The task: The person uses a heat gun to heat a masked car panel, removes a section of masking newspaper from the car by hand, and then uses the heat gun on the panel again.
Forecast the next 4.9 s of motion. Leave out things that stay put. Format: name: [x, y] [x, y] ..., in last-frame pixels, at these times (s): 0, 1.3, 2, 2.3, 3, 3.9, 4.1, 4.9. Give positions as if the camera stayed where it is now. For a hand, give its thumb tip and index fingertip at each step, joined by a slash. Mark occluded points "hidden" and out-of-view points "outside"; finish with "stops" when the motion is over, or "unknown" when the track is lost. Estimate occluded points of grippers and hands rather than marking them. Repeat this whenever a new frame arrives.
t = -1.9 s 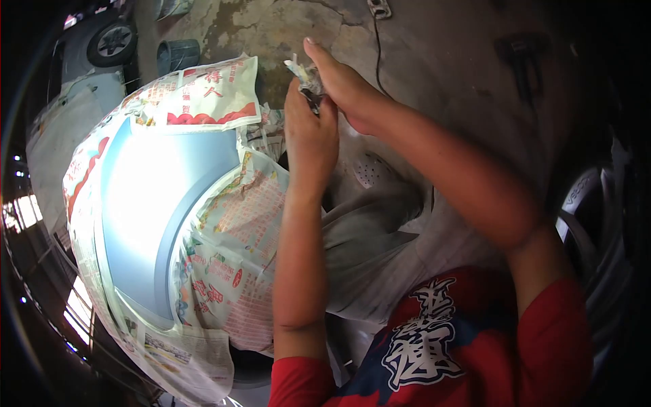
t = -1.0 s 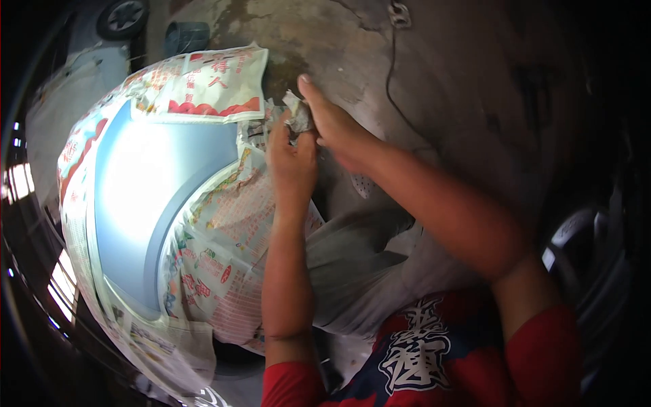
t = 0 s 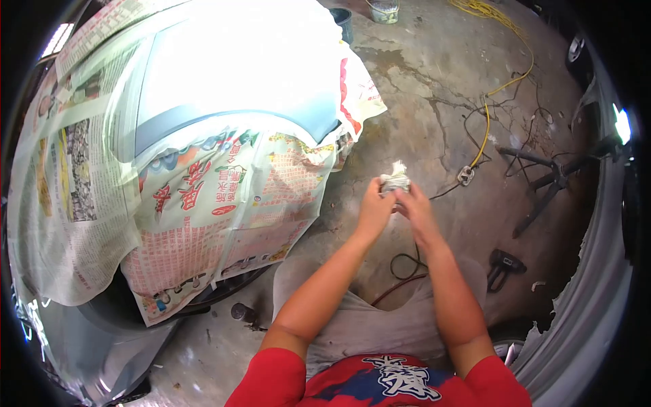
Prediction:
crumpled wad of masking paper: [395, 180] [403, 188] [448, 162] [439, 168] [518, 212] hidden hidden hidden
left hand: [394, 189]/[391, 182] [402, 192]/[405, 188] [402, 226]/[401, 211] [402, 228]/[400, 213] [407, 228]/[405, 211] [402, 191]/[402, 172] [402, 190]/[395, 181] [363, 185]/[360, 169]
right hand: [399, 189]/[395, 182] [402, 194]/[406, 191] [455, 170]/[459, 165] [448, 174]/[451, 168] [524, 219]/[522, 222] [475, 163]/[473, 155] [437, 154]/[428, 149] [340, 112]/[342, 117]

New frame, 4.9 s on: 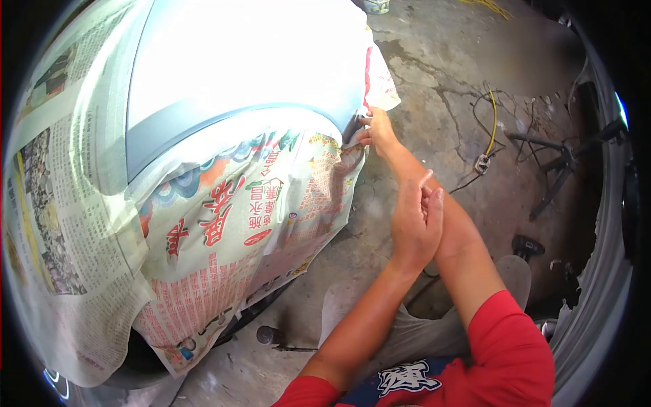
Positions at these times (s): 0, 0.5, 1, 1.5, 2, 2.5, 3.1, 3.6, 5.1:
black heat gun: [527, 247] [527, 247] [527, 247] [527, 247] [527, 247] [527, 247] [527, 247] [529, 249] [528, 60]
left hand: [437, 192]/[431, 174] [444, 199]/[441, 182] [444, 204]/[448, 191] [450, 207]/[450, 194] [455, 207]/[454, 195] [448, 187]/[445, 188] [418, 190]/[419, 177] [459, 237]/[459, 218] [492, 275]/[493, 262]
right hand: [371, 107]/[369, 112] [367, 115]/[371, 114] [370, 114]/[372, 114] [372, 110]/[373, 106] [371, 114]/[366, 108] [390, 124]/[391, 117] [500, 174]/[492, 163] [516, 254]/[524, 255] [525, 94]/[515, 85]

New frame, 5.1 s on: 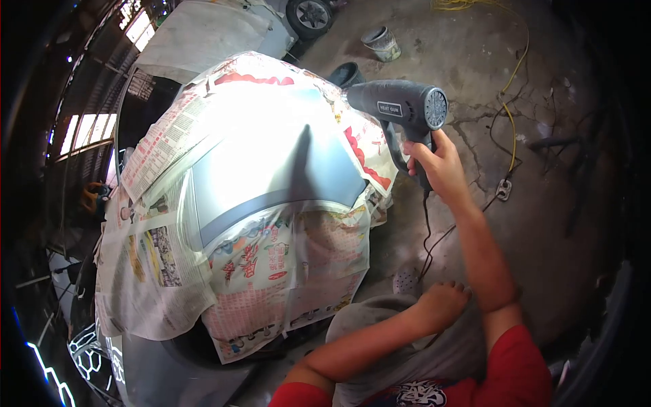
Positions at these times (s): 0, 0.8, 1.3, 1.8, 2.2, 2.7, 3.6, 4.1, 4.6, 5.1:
black heat gun: [402, 107] [345, 171] [362, 170] [312, 276] [369, 231] [391, 191] [339, 231] [318, 185] [362, 80] [337, 68]
left hand: [458, 308]/[461, 296] [460, 324]/[459, 319] [464, 321]/[460, 317] [461, 331]/[461, 325] [465, 333]/[463, 329] [462, 330]/[462, 325] [458, 324]/[456, 322] [453, 311]/[454, 304] [461, 303]/[461, 300] [460, 304]/[461, 299]
right hand: [409, 144]/[408, 135] [375, 217]/[369, 197] [380, 217]/[377, 202] [367, 297]/[342, 252] [412, 252]/[394, 218] [420, 216]/[415, 192] [387, 260]/[373, 230] [358, 219]/[354, 200] [378, 94]/[383, 96] [353, 84]/[358, 86]

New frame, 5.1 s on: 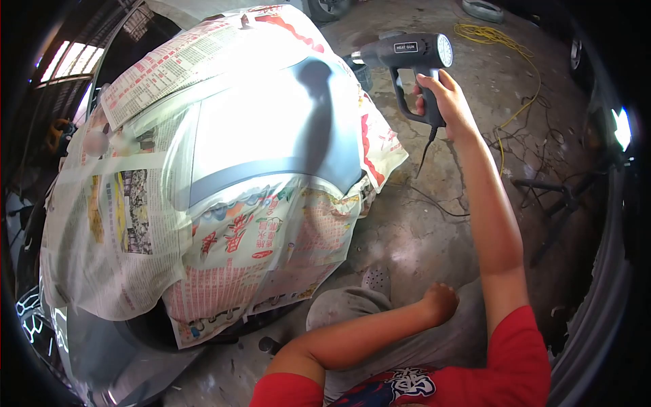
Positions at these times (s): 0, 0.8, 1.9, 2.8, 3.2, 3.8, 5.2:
black heat gun: [409, 56] [325, 187] [426, 80] [377, 232] [409, 203] [411, 201] [377, 77]
left hand: [447, 307]/[446, 303] [448, 310]/[445, 309] [447, 313]/[445, 309] [447, 327]/[446, 321] [447, 326]/[443, 323] [444, 323]/[442, 320] [450, 317]/[447, 314]
right hand: [421, 76]/[420, 80] [379, 239]/[366, 192] [426, 111]/[425, 110] [402, 265]/[402, 226] [425, 234]/[426, 217] [433, 231]/[429, 215] [416, 134]/[407, 122]

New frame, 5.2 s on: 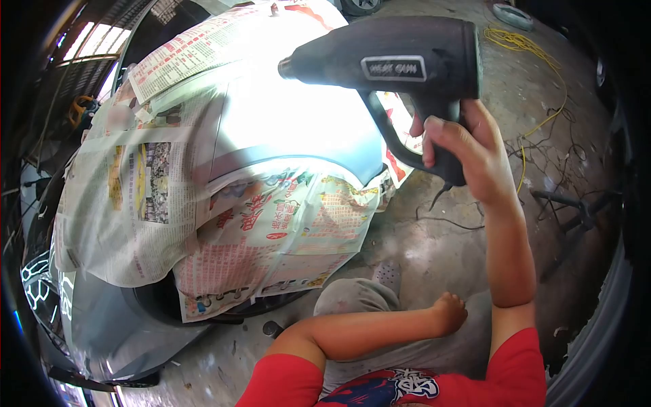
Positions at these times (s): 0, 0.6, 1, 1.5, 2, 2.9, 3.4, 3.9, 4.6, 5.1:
black heat gun: [397, 66] [440, 121] [457, 163] [364, 241] [432, 180] [426, 194] [418, 213] [436, 196] [405, 208] [358, 263]
left hand: [454, 320]/[452, 317] [453, 326]/[453, 321] [440, 359]/[441, 350] [433, 369]/[438, 354] [435, 368]/[433, 359] [443, 359]/[446, 347] [444, 358]/[448, 345] [442, 353]/[443, 344] [431, 358]/[428, 357] [435, 333]/[436, 329]
right hand: [431, 123]/[425, 111] [453, 163]/[448, 150] [449, 196]/[447, 188] [390, 274]/[391, 228] [420, 215]/[422, 198] [426, 231]/[427, 211] [434, 243]/[429, 228] [443, 229]/[440, 219] [423, 241]/[419, 214] [391, 284]/[384, 244]

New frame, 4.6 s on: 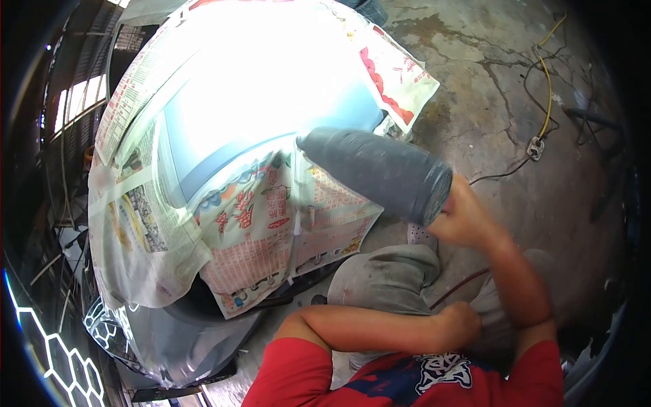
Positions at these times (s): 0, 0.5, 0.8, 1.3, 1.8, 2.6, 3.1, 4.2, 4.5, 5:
black heat gun: [381, 175] [320, 263] [380, 198] [342, 215] [299, 228] outside outside [318, 28] [410, 29] [305, 241]
left hand: [459, 336]/[458, 334] [471, 300]/[472, 294] [473, 303]/[474, 295] [479, 295]/[480, 289] [481, 288]/[479, 282] [486, 284]/[485, 279] [486, 291]/[487, 280] [487, 296]/[487, 287] [488, 297]/[489, 288] [493, 301]/[496, 290]
right hand: [413, 214]/[404, 178] [373, 277]/[346, 235] [417, 225]/[405, 185] [385, 243]/[366, 201] [344, 260]/[322, 219] outside outside [365, 68]/[371, 62] [426, 57]/[432, 57] [339, 269]/[321, 228]

